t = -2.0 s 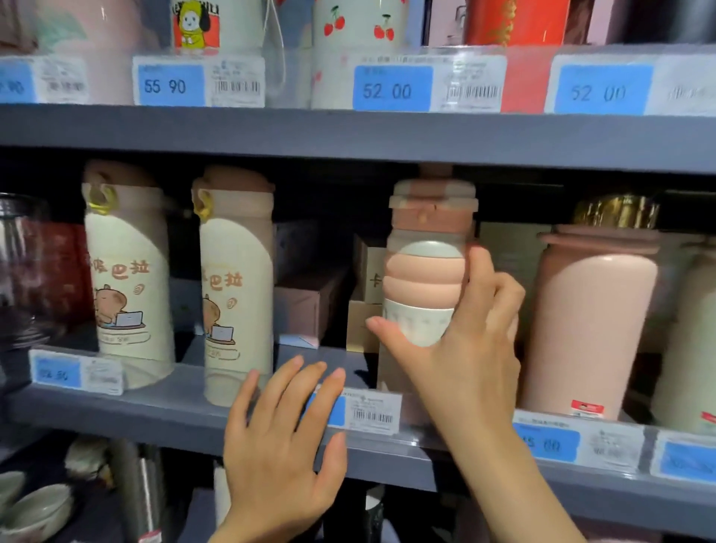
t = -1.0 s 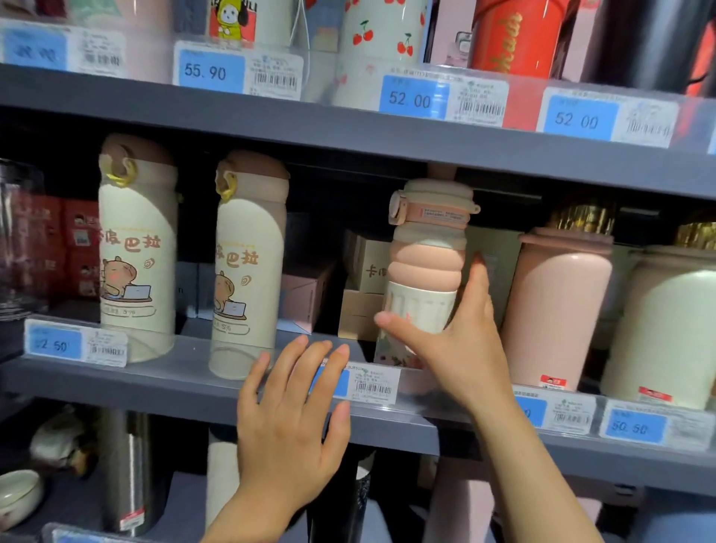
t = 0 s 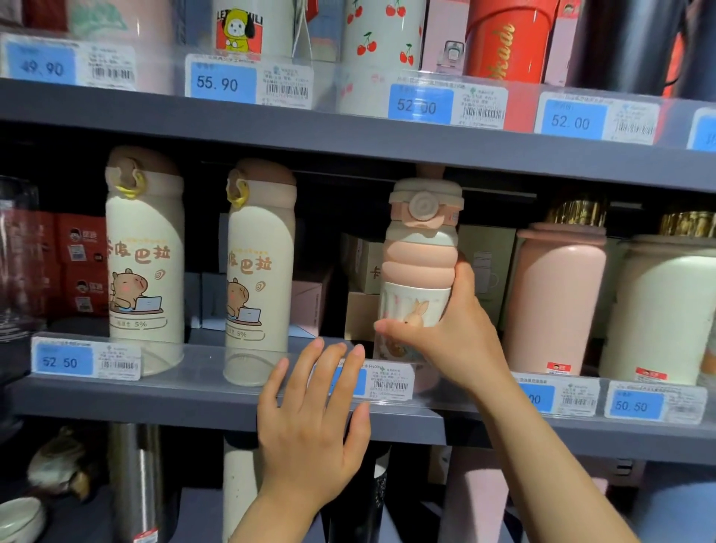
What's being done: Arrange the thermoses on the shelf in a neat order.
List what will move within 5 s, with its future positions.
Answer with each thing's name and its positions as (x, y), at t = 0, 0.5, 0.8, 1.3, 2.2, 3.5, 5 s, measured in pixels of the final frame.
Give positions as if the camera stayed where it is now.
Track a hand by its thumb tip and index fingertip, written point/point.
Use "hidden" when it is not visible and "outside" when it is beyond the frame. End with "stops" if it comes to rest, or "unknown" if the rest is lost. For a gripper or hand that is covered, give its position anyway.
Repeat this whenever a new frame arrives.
pink ribbed rabbit thermos: (417, 280) (389, 278) stops
pink blossom thermos with gold cap: (556, 297) (556, 297) (556, 297) (555, 296) (526, 294) stops
cream Flowers thermos with gold cap: (660, 308) (660, 308) (660, 308) (660, 308) (660, 308) (660, 308) outside
left hand: (358, 387)/(350, 341) (358, 387)/(350, 341) (358, 390)/(349, 343) (357, 390)/(349, 341) (358, 388)/(349, 340) (355, 390)/(349, 342) (626, 418)/(605, 360)
right hand: (372, 327)/(439, 264) (361, 322)/(402, 269) (360, 329)/(403, 271) (497, 319)/(595, 262) (485, 319)/(579, 251) (490, 323)/(582, 258) (639, 332)/outside

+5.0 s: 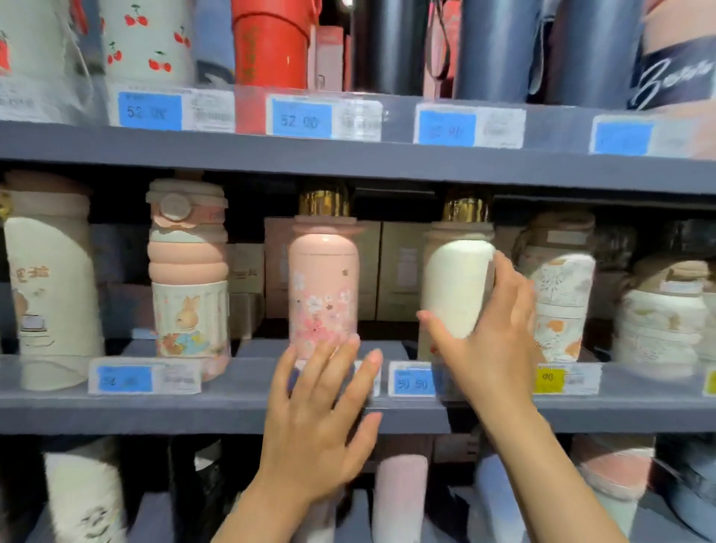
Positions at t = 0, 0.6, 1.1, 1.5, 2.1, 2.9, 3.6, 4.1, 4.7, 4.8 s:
cream Flowers thermos with gold cap: (454, 289) (459, 282) (457, 278) (454, 282) (449, 281) (432, 283) (440, 288) stops
left hand: (372, 396)/(368, 343) (394, 388)/(379, 342) (391, 387)/(374, 343) (391, 387)/(374, 343) (391, 387)/(372, 342) (391, 386)/(374, 343) (388, 386)/(374, 346) (482, 400)/(469, 353) stops
right hand: (422, 314)/(497, 255) (420, 329)/(484, 260) (422, 324)/(495, 256) (433, 331)/(478, 264) (431, 335)/(460, 283) (418, 333)/(441, 291) (531, 312)/(589, 266) (534, 322)/(603, 257) (517, 315)/(602, 262) (526, 314)/(605, 261)

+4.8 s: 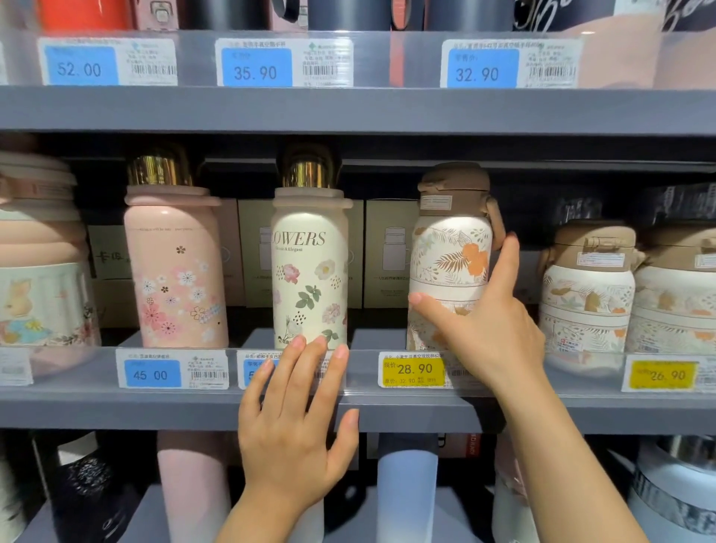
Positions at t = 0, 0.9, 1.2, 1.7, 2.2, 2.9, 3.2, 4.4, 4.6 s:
short leaf-print thermos with brown lid: (586, 299) (586, 299) (586, 299) (586, 299) (586, 299) (582, 301) (575, 300) (567, 298) (565, 301)
left hand: (347, 392)/(337, 340) (347, 393)/(336, 341) (347, 392)/(336, 340) (348, 391)/(336, 337) (438, 394)/(425, 337) (429, 395)/(419, 339) (429, 394)/(419, 338) (429, 396)/(421, 341) (429, 398)/(419, 345)
right hand: (412, 294)/(512, 230) (425, 303)/(517, 231) (402, 305)/(507, 238) (403, 301)/(514, 228) (566, 307)/(669, 252) (544, 311)/(652, 252) (536, 315)/(652, 252) (526, 315)/(634, 264) (521, 317)/(622, 268)

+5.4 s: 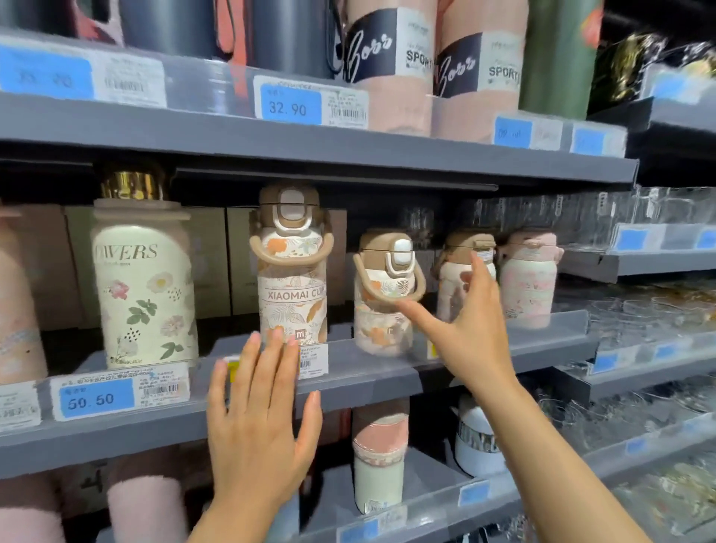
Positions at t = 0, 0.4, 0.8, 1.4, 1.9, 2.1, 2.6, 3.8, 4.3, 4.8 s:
left hand: (308, 386)/(285, 333) (408, 369)/(395, 322) stops
right hand: (397, 302)/(470, 249) (459, 290)/(509, 237) (442, 288)/(506, 243) (449, 296)/(506, 244) (452, 297)/(492, 242) (449, 294)/(491, 242) (444, 294)/(494, 240) (444, 296)/(488, 232) (441, 299)/(489, 236) (445, 304)/(488, 234)

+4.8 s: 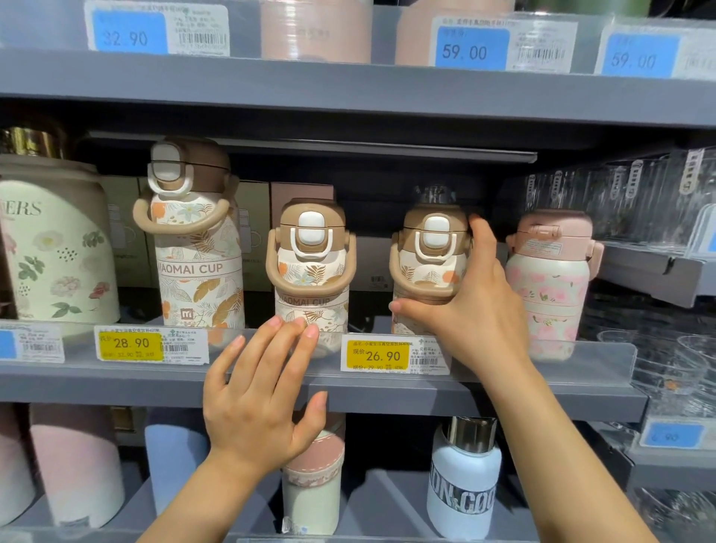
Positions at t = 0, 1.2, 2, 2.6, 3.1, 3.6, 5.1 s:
short pink floral thermos with handle: (548, 284) (538, 286) (526, 286) (531, 287) (526, 284) (534, 285) hidden
left hand: (319, 373)/(307, 317) (315, 367)/(304, 312) (315, 367)/(305, 313) (316, 368)/(304, 313) (315, 370)/(304, 313) (314, 370)/(305, 313) outside
right hand: (392, 303)/(474, 213) (499, 287)/(616, 229) (501, 290)/(575, 212) (500, 282)/(599, 216) (475, 288)/(585, 227) (490, 302)/(588, 222) outside

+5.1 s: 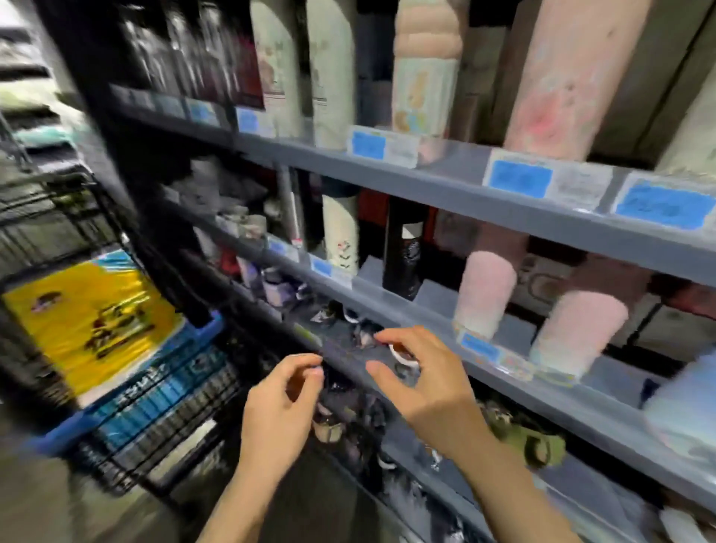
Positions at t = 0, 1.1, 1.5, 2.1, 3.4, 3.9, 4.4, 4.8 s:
stainless steel thermos: (292, 207) (292, 207) (292, 207) (306, 207) (302, 205) (306, 208) (295, 205) (295, 205)
left hand: (323, 371)/(327, 363) (267, 230)/(259, 223) (270, 250)/(271, 234) stops
right hand: (366, 361)/(369, 341) (283, 238)/(297, 215) (271, 209)/(314, 199) (288, 215)/(310, 218) (286, 215)/(314, 210) (295, 215)/(332, 202) (283, 215)/(321, 205) (316, 225)/(369, 214)

